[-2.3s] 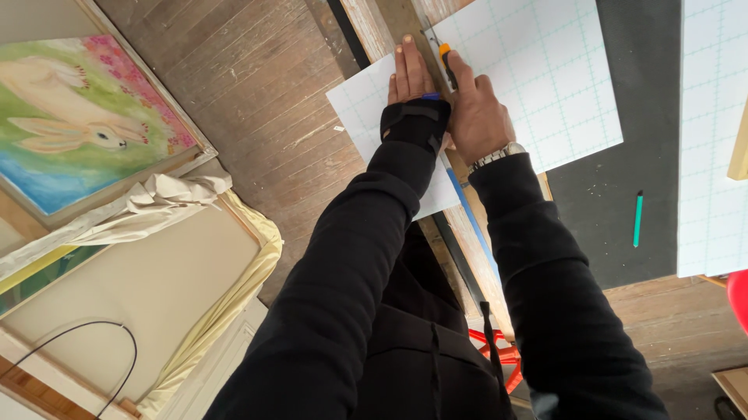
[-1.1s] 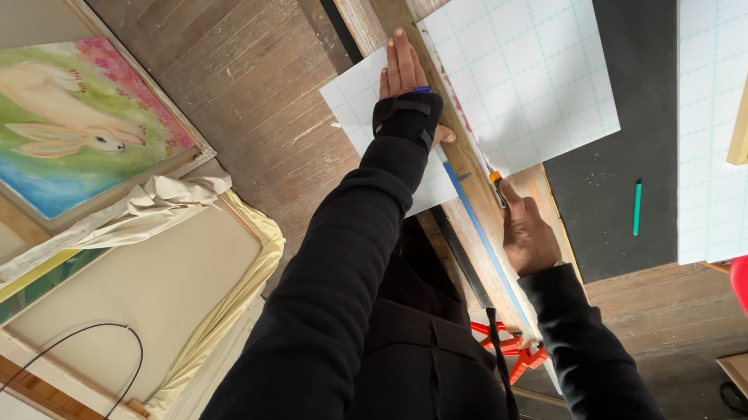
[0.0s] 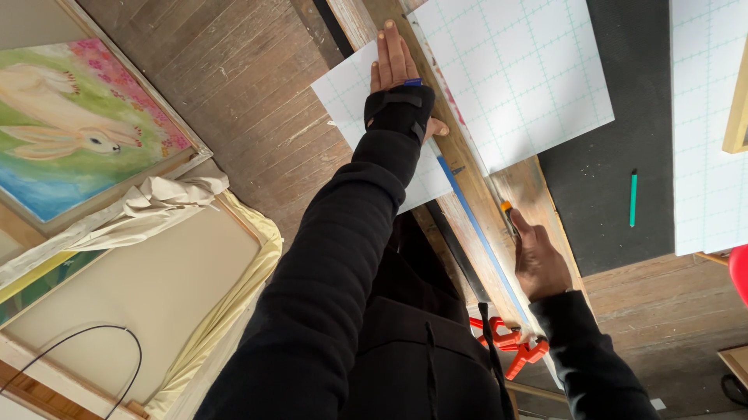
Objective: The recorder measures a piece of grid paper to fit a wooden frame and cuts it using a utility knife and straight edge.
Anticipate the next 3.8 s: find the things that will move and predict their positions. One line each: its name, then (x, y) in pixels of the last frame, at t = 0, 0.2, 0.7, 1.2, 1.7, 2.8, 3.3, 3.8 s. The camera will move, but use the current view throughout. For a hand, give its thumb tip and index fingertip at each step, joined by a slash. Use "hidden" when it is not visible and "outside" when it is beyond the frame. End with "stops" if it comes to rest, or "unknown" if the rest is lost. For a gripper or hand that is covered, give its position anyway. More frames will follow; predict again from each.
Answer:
orange and black utility knife: (511, 218) (522, 246) (503, 167) (429, 48) (429, 48) (501, 209) (579, 206) (611, 133)
right hand: (515, 247)/(517, 214) (528, 269)/(529, 240) (509, 183)/(514, 156) (441, 82)/(439, 31) (439, 81)/(438, 34) (507, 234)/(508, 202) (557, 206)/(563, 205) (586, 133)/(583, 135)

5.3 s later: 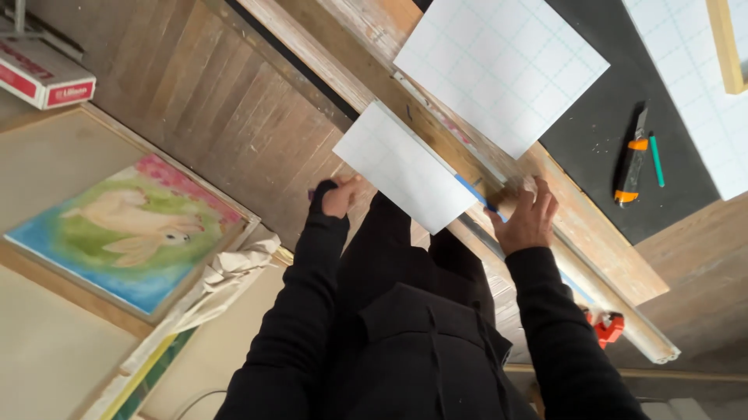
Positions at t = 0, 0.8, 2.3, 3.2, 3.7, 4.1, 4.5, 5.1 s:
narrow rectangular grid paper piece: (404, 167) (340, 177) (529, 109) (490, 104) (510, 111) (479, 138) (471, 149) (479, 165)
wooden frame: hidden hidden hidden outside (622, 112) (541, 163) (508, 180) (509, 198)
long metal straight edge: (473, 171) (456, 167) (614, 299) stops
left hand: (364, 178)/(357, 184) (307, 204)/(307, 205) (423, 68)/(436, 53) (400, 119)/(400, 105) (414, 92)/(420, 79) (381, 98)/(397, 84) (368, 106)/(389, 92) (367, 112)/(388, 99)
right hand: (488, 213)/(523, 192) (485, 217)/(520, 195) (582, 191)/(598, 168) outside (628, 172)/(643, 170) (572, 211)/(591, 210) (558, 232)/(577, 232) (565, 254)/(573, 244)

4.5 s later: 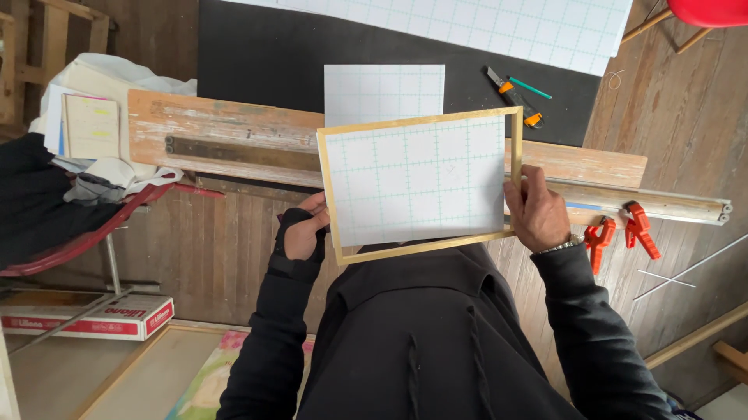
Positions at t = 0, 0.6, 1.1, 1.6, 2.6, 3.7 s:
narrow rectangular grid paper piece: (415, 182) (423, 187) (424, 186) (430, 181) (432, 168) (425, 190)
wooden frame: (423, 183) (428, 191) (425, 186) (431, 181) (433, 168) (428, 190)
left hand: (331, 208)/(339, 191) (333, 211)/(341, 195) (336, 209)/(345, 193) (320, 189)/(332, 179) (341, 195)/(333, 154) (347, 197)/(345, 178)
right hand: (510, 185)/(523, 175) (521, 195)/(524, 185) (517, 193)/(520, 190) (523, 190)/(516, 194) (524, 183)/(533, 155) (507, 181)/(502, 178)

